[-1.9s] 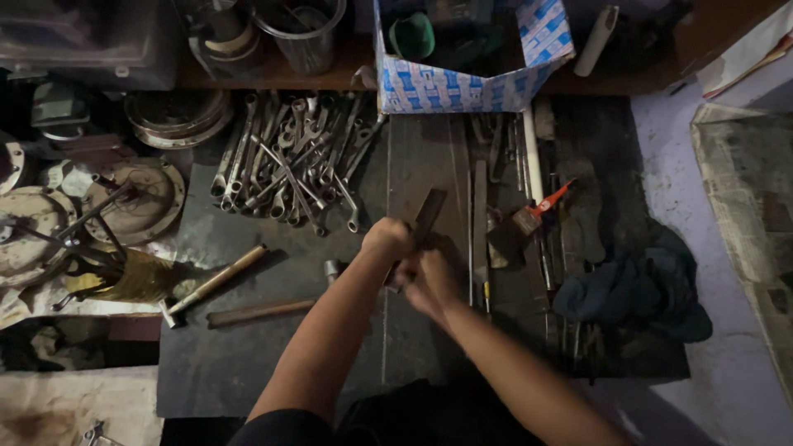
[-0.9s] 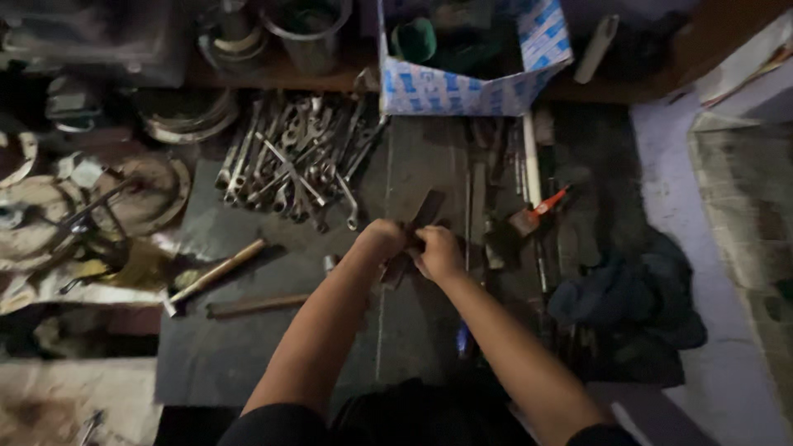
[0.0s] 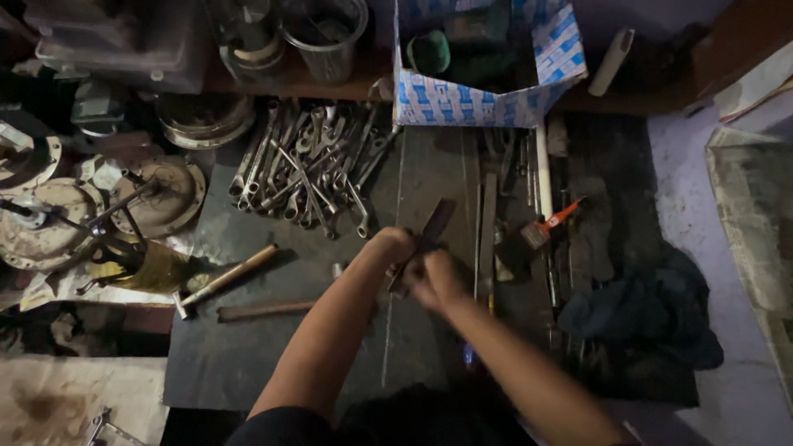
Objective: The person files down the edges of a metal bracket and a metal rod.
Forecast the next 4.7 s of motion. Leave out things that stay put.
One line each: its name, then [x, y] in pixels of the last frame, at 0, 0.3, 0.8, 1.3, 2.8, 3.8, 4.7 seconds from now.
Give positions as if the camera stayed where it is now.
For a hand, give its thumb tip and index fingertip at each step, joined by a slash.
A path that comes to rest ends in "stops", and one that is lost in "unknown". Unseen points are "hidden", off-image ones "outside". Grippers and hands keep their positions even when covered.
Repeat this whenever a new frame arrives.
rusty metal angle bracket: [423, 244] [419, 243] [419, 246] [425, 248] [425, 246] [421, 211] [430, 241]
small piece of brown sandpaper: [422, 247] [422, 244] hidden hidden hidden [550, 248] [544, 255]
left hand: [418, 243]/[416, 247] [417, 246]/[415, 252] [416, 245]/[416, 251] [416, 249]/[418, 248] [414, 247]/[416, 247] [419, 225]/[420, 218] [439, 239]/[428, 238]
right hand: [404, 271]/[402, 259] [427, 251]/[423, 236] [404, 289]/[405, 284] [416, 269]/[419, 260] [430, 295]/[413, 278] [569, 251]/[570, 246] [554, 259]/[554, 252]

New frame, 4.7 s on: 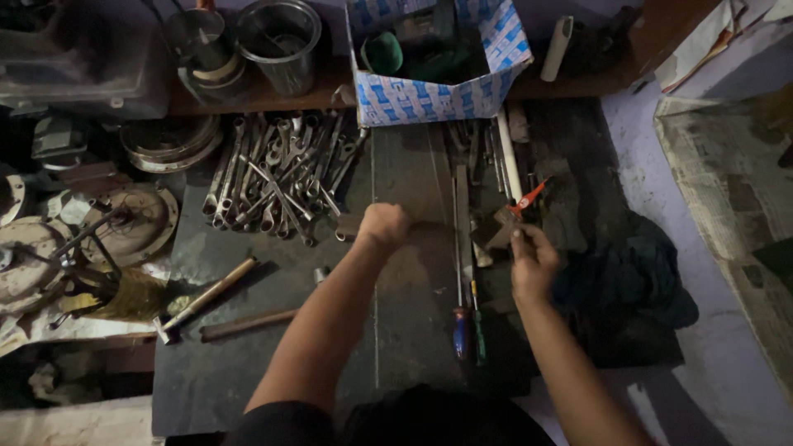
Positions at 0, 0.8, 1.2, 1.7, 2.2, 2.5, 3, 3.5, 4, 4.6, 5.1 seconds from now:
small piece of brown sandpaper: [504, 230] hidden hidden [409, 226] [407, 230] [405, 233] [401, 238] [397, 243] [399, 240] [402, 236] [415, 224]
left hand: [407, 230]/[397, 231] [389, 225]/[392, 223] [392, 223]/[393, 220] [390, 230]/[390, 223] [386, 224]/[389, 219] [387, 224]/[386, 222] [385, 222]/[387, 219] [387, 224]/[387, 221] [382, 221]/[386, 217] [394, 232]/[389, 223] [383, 224]/[385, 221]
right hand: [514, 233]/[513, 227] [387, 283]/[375, 279] [393, 281]/[386, 279] [399, 250]/[398, 246] [382, 285]/[379, 276] [391, 264]/[391, 245] [383, 297]/[369, 274] [377, 254]/[383, 243] [373, 276]/[377, 265] [382, 245]/[396, 238] [412, 229]/[410, 210]

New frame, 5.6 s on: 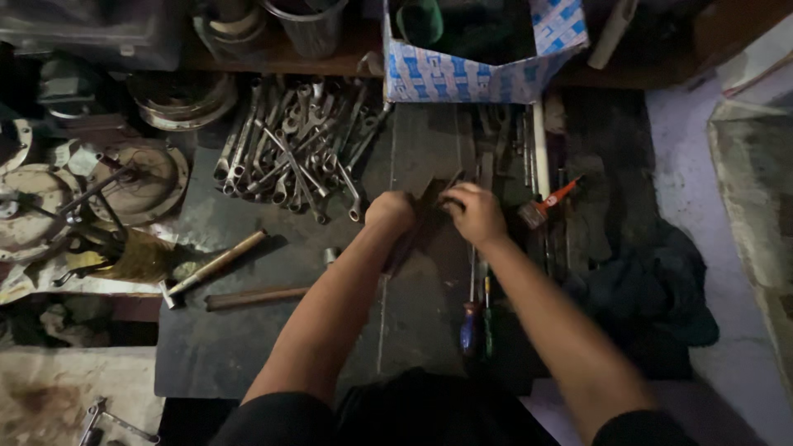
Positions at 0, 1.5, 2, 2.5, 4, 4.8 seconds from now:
right hand: [450, 208]/[446, 196] [414, 231]/[413, 222] [402, 268]/[403, 268] [406, 256]/[405, 255] [397, 261]/[401, 259] [434, 205]/[438, 190]

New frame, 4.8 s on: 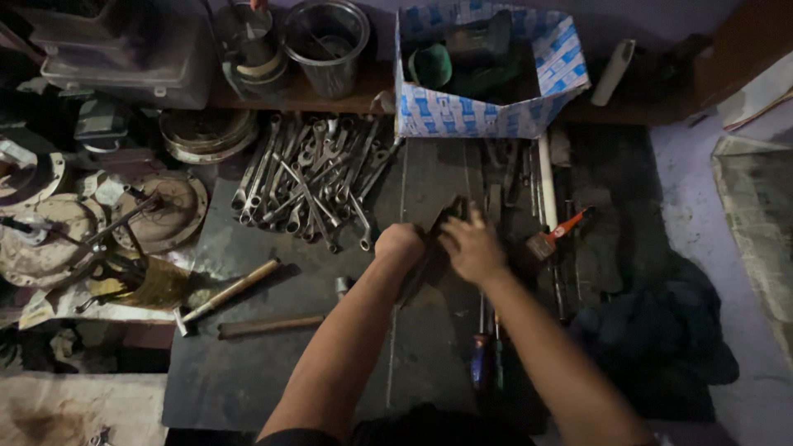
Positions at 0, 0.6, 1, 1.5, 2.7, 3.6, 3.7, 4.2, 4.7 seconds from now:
small piece of brown sandpaper: [454, 213] [455, 234] [427, 265] [422, 274] hidden hidden hidden hidden hidden
right hand: [442, 238]/[446, 223] [438, 283]/[442, 241] [412, 310]/[416, 269] [422, 322]/[413, 282] [414, 274]/[413, 269] [409, 263]/[406, 260] [415, 274]/[412, 272] [405, 289]/[402, 284] [409, 276]/[410, 273]

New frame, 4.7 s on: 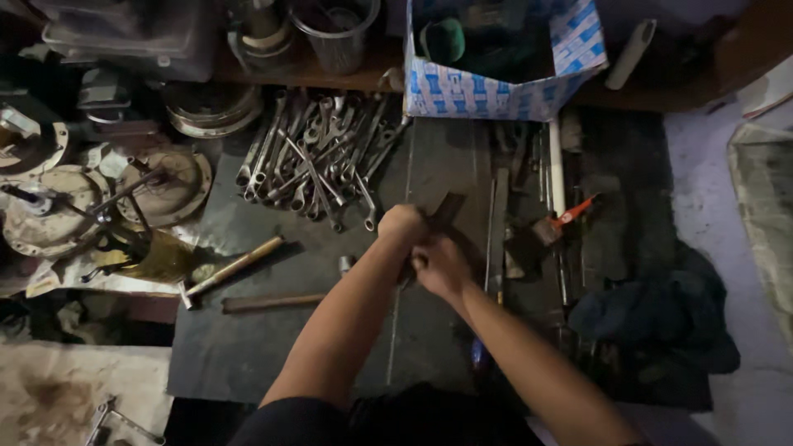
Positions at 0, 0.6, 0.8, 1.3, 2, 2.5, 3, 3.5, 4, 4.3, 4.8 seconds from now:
small piece of brown sandpaper: hidden hidden hidden hidden [434, 240] [435, 239] [437, 238] [450, 225] [463, 212] [472, 203] [417, 233]
left hand: [420, 229]/[416, 225] [423, 229]/[422, 225] [423, 227]/[423, 223] [423, 223]/[420, 224] [421, 227]/[418, 229] [423, 227]/[422, 225] [421, 228]/[420, 228] [419, 229]/[420, 228] [424, 232]/[420, 234] [413, 250]/[418, 241] [412, 249]/[408, 237]
right hand: [411, 259]/[412, 257] [405, 279]/[403, 273] [405, 278]/[406, 277] [417, 261]/[418, 261] [420, 254]/[422, 244] [411, 283]/[409, 280] [425, 246]/[424, 240] [423, 258]/[428, 246] [442, 258]/[436, 252] [466, 202]/[466, 187] [433, 233]/[419, 223]

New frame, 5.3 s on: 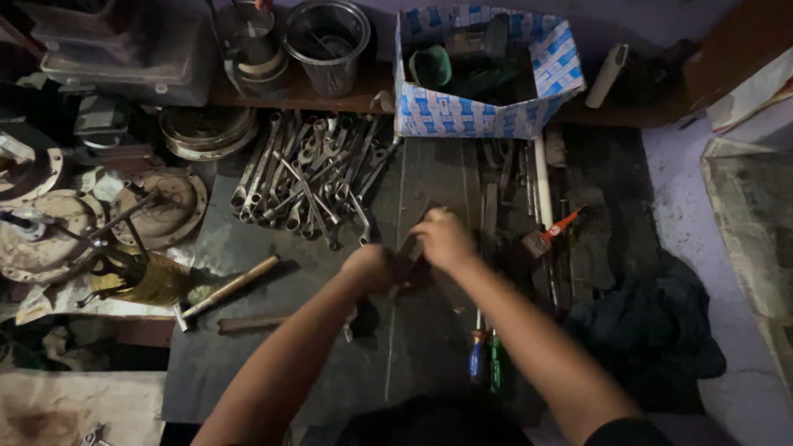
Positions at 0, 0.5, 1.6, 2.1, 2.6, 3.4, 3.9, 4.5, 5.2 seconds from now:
rusty metal angle bracket: [413, 251] [427, 250] [428, 254] [432, 246] [430, 248] [431, 246] [432, 249] [429, 255] [446, 249]
left hand: [396, 279]/[386, 270] [408, 270]/[409, 272] [412, 275]/[411, 278] [411, 275]/[410, 277] [411, 274]/[409, 277] [408, 273]/[408, 276] [409, 275]/[408, 277] [410, 283]/[405, 278] [444, 216]/[442, 216]
right hand: [426, 238]/[414, 234] [437, 214]/[432, 207] [439, 237]/[421, 225] [447, 260]/[420, 230] [446, 259]/[419, 225] [457, 224]/[437, 191] [463, 224]/[441, 190] [458, 234]/[436, 197] [429, 292]/[418, 278]

